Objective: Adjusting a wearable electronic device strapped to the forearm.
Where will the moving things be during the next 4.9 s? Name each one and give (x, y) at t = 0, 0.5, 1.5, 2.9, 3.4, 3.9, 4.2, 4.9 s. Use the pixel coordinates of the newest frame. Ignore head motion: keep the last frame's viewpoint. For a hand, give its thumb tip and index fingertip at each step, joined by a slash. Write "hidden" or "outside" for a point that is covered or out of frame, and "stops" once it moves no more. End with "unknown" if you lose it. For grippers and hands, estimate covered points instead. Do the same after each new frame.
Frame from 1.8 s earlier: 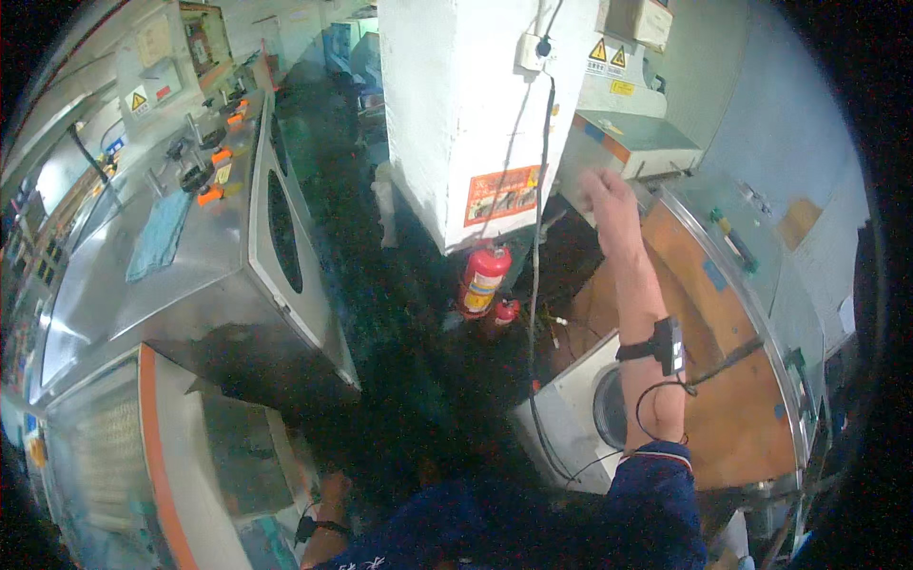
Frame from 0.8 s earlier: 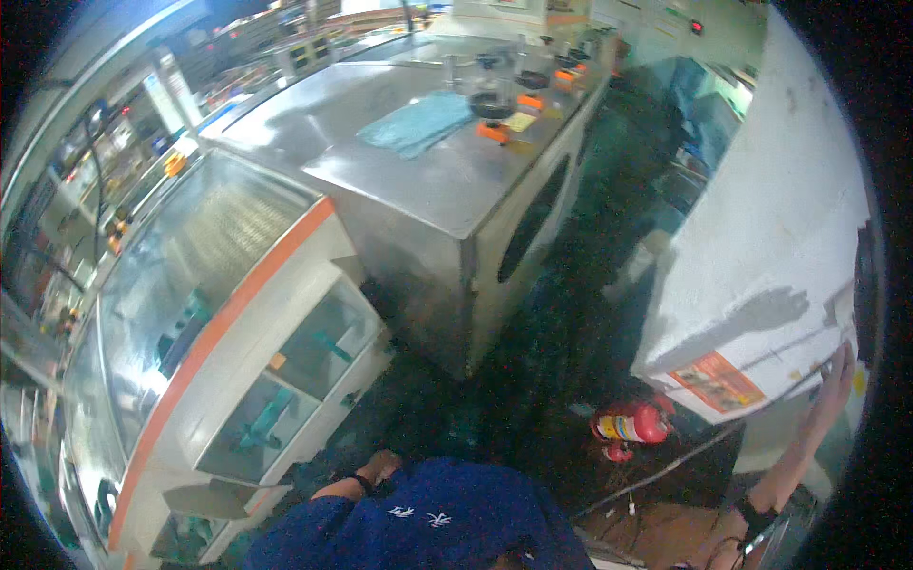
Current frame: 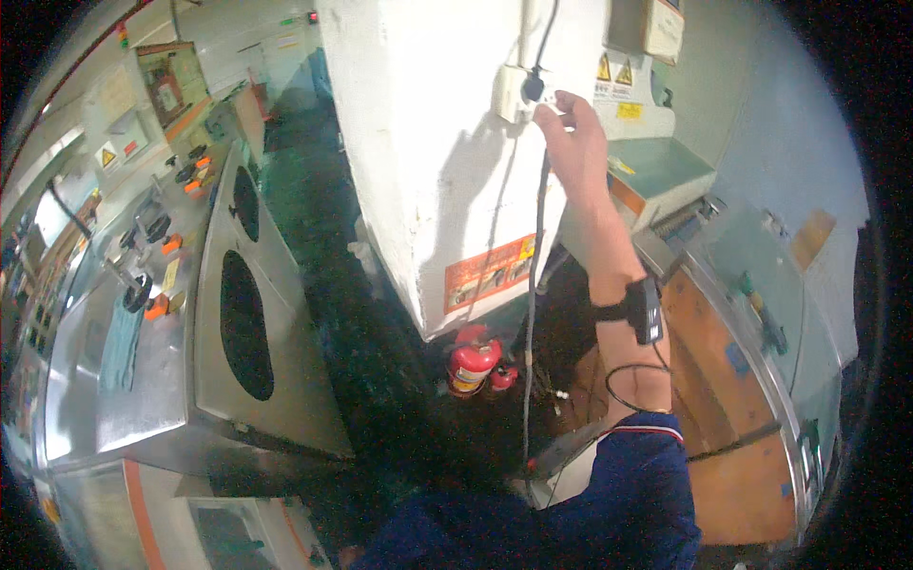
black wearable device with strap and cable: (645, 311) outside hidden hidden hidden hidden hidden hidden
left hand: (400, 490)/(400, 489) (364, 527)/(366, 527) unknown
right hand: (542, 109)/(560, 98) (523, 517)/(533, 502) unknown

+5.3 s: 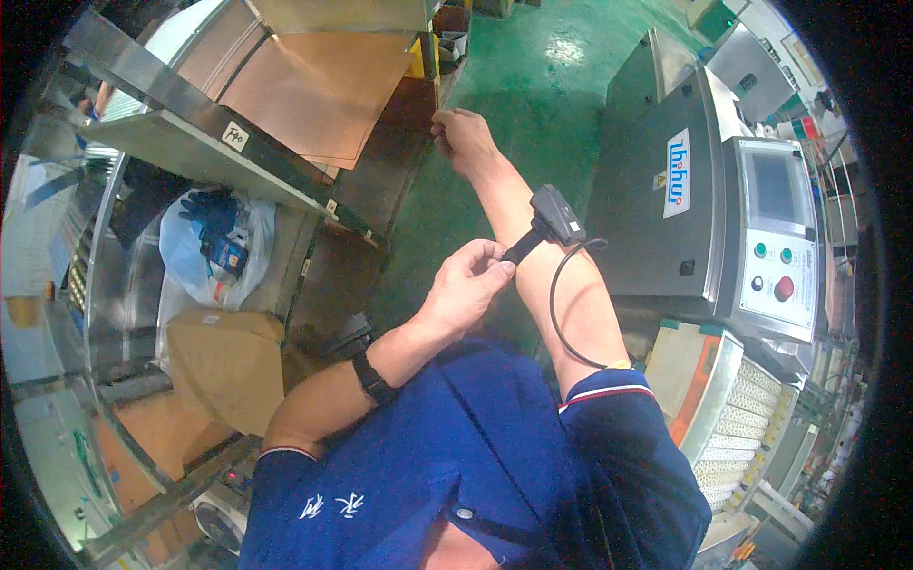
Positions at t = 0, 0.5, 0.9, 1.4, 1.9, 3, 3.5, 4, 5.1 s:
black wearable device with strap and cable: (558, 217) (559, 227) (522, 229) (508, 225) (498, 255) (475, 251) (442, 250) (425, 213) (347, 204)
left hand: (511, 265)/(509, 260) (498, 280)/(499, 272) (461, 224)/(461, 222) (449, 238)/(448, 232) (448, 244)/(448, 237) (429, 249)/(426, 243) (403, 240)/(401, 232) (399, 217)/(398, 207) (311, 226)/(308, 211)
right hand: (434, 116)/(434, 119) (439, 126)/(440, 129) (432, 174)/(429, 167) (450, 208)/(451, 205) (450, 257)/(440, 230) (425, 262)/(424, 245) (425, 318)/(414, 294) (411, 290)/(415, 288) (356, 231)/(323, 213)

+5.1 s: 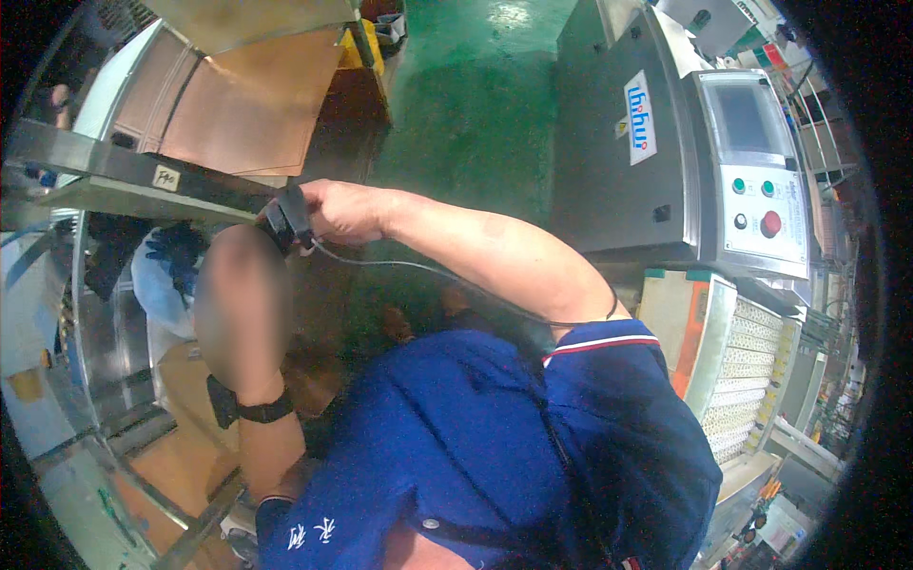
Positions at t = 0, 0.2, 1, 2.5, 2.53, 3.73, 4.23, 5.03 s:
black wearable device with strap and cable: (290, 215) (311, 226) (354, 260) (390, 256) (390, 255) (360, 221) (360, 222) (358, 139)
left hand: (258, 245)/(252, 231) (269, 256)/(260, 243) (307, 296)/(295, 294) (308, 279)/(305, 256) (310, 275)/(308, 251) (310, 239)/(312, 222) (315, 241)/(319, 224) (589, 354)/(601, 333)
right hand: (305, 240)/(270, 228) (295, 238)/(272, 232) (331, 230)/(325, 242) (360, 228)/(363, 237) (360, 233)/(362, 241) (347, 218)/(330, 223) (347, 242)/(342, 222) (379, 175)/(352, 156)

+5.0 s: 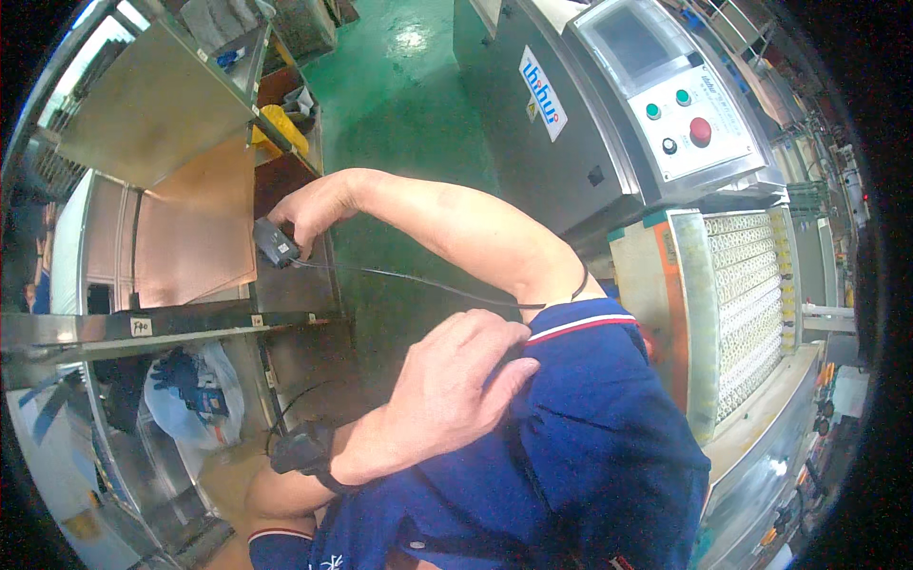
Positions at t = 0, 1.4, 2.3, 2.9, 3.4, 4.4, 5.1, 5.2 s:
black wearable device with strap and cable: (275, 242) (308, 192) (346, 225) (322, 267) (326, 306) (280, 362) (258, 392) (259, 385)
yellow tape strip: hidden (585, 283) (244, 324) (261, 387) hidden hidden hidden hidden
brown cardboard box with hinged lid: (235, 494) (235, 494) (235, 494) (235, 494) (235, 494) (235, 494) (236, 510) (227, 516)
left hand: (522, 361)/(524, 339) (539, 268)/(537, 283) (194, 318)/(198, 315) (237, 391)/(233, 389) (221, 341)/(220, 341) (274, 417)/(264, 412) (306, 468)/(284, 473) (297, 475)/(279, 481)
right hand: (303, 266)/(278, 257) (327, 218)/(311, 205) (354, 245)/(341, 232) (335, 292)/(319, 277) (337, 335)/(326, 314) (295, 381)/(278, 367) (275, 404)/(265, 401) (281, 400)/(268, 395)

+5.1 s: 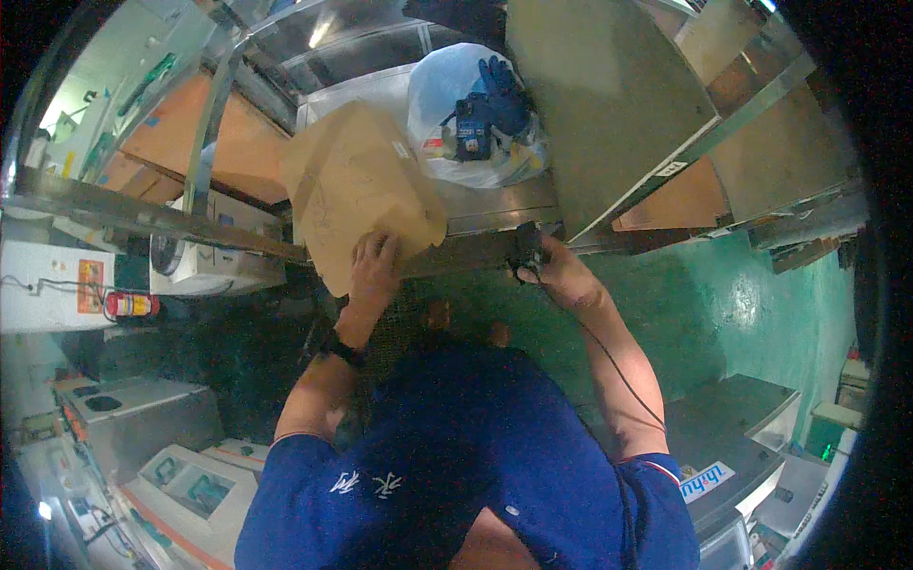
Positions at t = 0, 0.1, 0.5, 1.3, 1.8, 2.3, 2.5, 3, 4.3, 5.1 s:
black wearable device with strap and cable: (526, 248) (530, 246) (528, 232) (468, 159) (453, 178) (428, 203) (438, 207) (486, 233) (538, 266) (566, 390)
brown cardboard box with hinged lid: (362, 192) (362, 189) (336, 183) (342, 178) (334, 186) (330, 187) (331, 190) (348, 178) (334, 183) (346, 191)
left hand: (400, 260)/(394, 235) (397, 257)/(389, 234) (311, 274)/(296, 254) (319, 280)/(314, 263) (299, 300)/(297, 285) (299, 301)/(327, 298) (290, 295)/(308, 280) (331, 196)/(318, 178) (292, 163)/(273, 156) (277, 195)/(270, 186)
right hand: (517, 274)/(512, 251) (515, 275)/(513, 250) (516, 247)/(515, 227) (462, 168)/(457, 164) (450, 183)/(443, 174) (435, 222)/(421, 197) (449, 227)/(429, 205) (514, 229)/(481, 202) (556, 279)/(544, 256) (582, 391)/(561, 389)

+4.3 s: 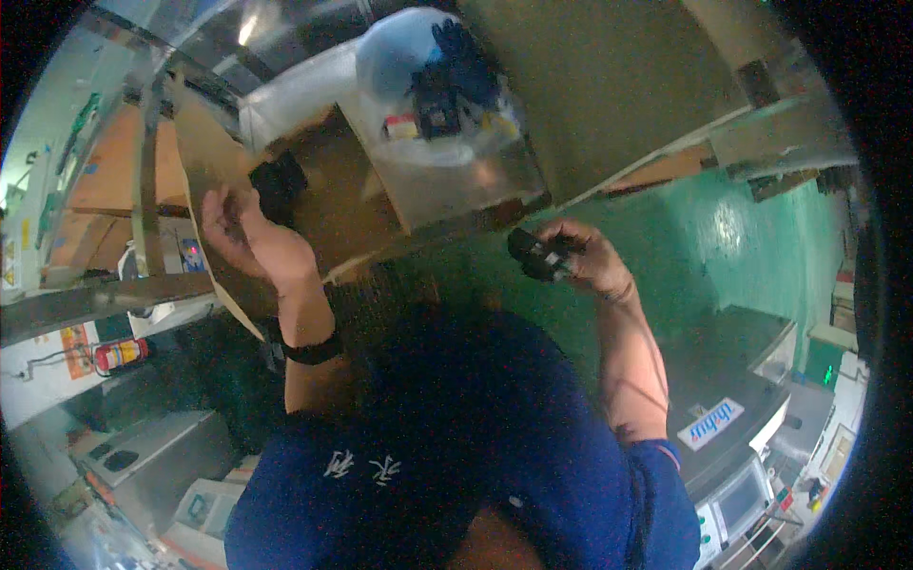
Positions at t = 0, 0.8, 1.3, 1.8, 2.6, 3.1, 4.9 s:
black wearable device with strap and cable: (539, 256) (586, 384) (586, 353) (576, 366) (643, 301) (637, 320) (531, 224)
brown cardboard box with hinged lid: (297, 207) (305, 205) (294, 209) (296, 207) (293, 206) (283, 219) (300, 213)
left hand: (244, 194)/(220, 191) (236, 229)/(226, 221) (213, 246)/(208, 233) (232, 237)/(222, 228) (184, 257)/(191, 249) (225, 279)/(208, 277) (345, 156)/(357, 131)
right hand: (561, 270)/(543, 243) (604, 388)/(579, 379) (583, 398)/(575, 357) (574, 396)/(557, 360) (673, 287)/(635, 286) (658, 311)/(628, 305) (559, 208)/(510, 206)

